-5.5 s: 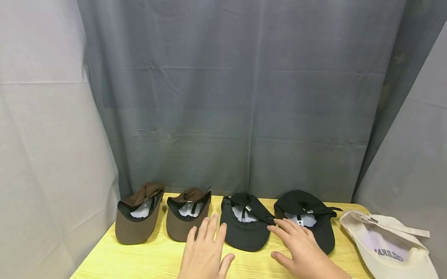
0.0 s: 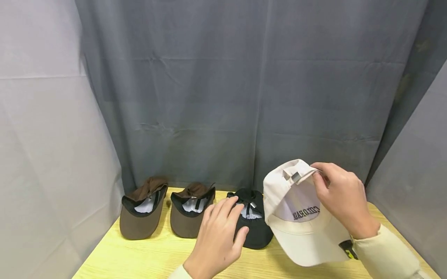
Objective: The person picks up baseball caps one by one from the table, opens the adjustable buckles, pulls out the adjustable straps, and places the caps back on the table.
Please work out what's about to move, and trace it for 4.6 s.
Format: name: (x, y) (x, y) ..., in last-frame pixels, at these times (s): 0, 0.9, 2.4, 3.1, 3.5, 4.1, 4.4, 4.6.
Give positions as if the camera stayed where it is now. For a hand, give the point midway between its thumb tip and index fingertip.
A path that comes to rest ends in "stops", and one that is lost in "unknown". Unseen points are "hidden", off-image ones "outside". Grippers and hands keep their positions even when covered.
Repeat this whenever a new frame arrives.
white baseball cap with lettering: (306, 211) (272, 223) (258, 227) (259, 231) (260, 237) (262, 241) (262, 243) (264, 244)
left hand: (251, 214) (265, 195) (255, 198) (257, 198) (257, 200) (258, 198) (257, 200) (254, 199)
right hand: (318, 170) (285, 181) (273, 191) (269, 192) (268, 194) (264, 199) (265, 201) (266, 204)

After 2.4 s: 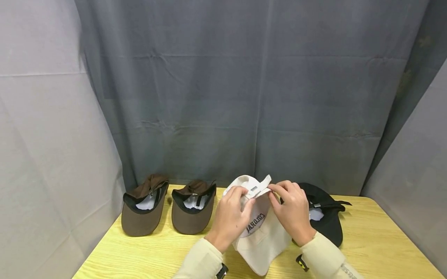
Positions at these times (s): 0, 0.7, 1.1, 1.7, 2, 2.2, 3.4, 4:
white baseball cap with lettering: (259, 224) (260, 228) (262, 234) (263, 238) (264, 240) (265, 241) (265, 245) (268, 244)
left hand: (257, 195) (258, 195) (258, 197) (259, 195) (258, 197) (256, 196) (260, 202) (265, 210)
right hand: (274, 188) (270, 189) (269, 191) (265, 196) (266, 198) (267, 201) (265, 203) (270, 201)

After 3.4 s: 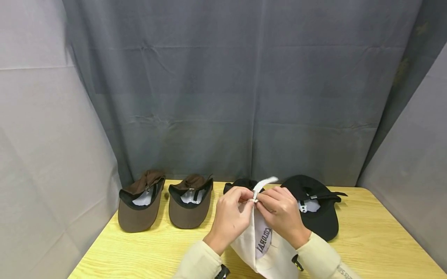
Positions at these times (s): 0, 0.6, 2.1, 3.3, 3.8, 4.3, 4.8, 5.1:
left hand: (257, 196) (262, 204) (255, 192) stops
right hand: (262, 197) (266, 195) (270, 190) (270, 193) (268, 195) stops

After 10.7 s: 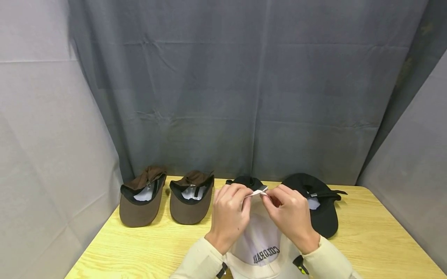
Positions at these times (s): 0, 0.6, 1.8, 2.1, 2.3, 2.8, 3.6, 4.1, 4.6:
left hand: (257, 192) (253, 191) (257, 195) (258, 196) (259, 196) (254, 199) (243, 205) (246, 206) (248, 209)
right hand: (271, 195) (273, 194) (270, 195) (266, 196) (265, 200) (269, 199) (278, 197) (288, 201) (289, 203)

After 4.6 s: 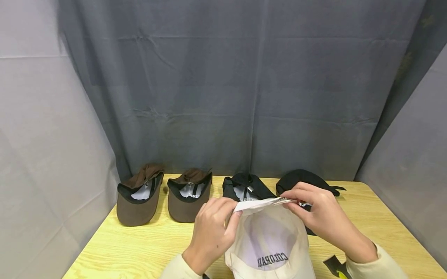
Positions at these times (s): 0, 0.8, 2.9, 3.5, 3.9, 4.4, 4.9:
white baseball cap with lettering: (269, 246) (320, 226) hidden (358, 204) stops
left hand: (246, 207) (245, 213) (236, 226) (232, 229) (234, 231) (234, 231) (227, 233)
right hand: (288, 201) (343, 183) unknown

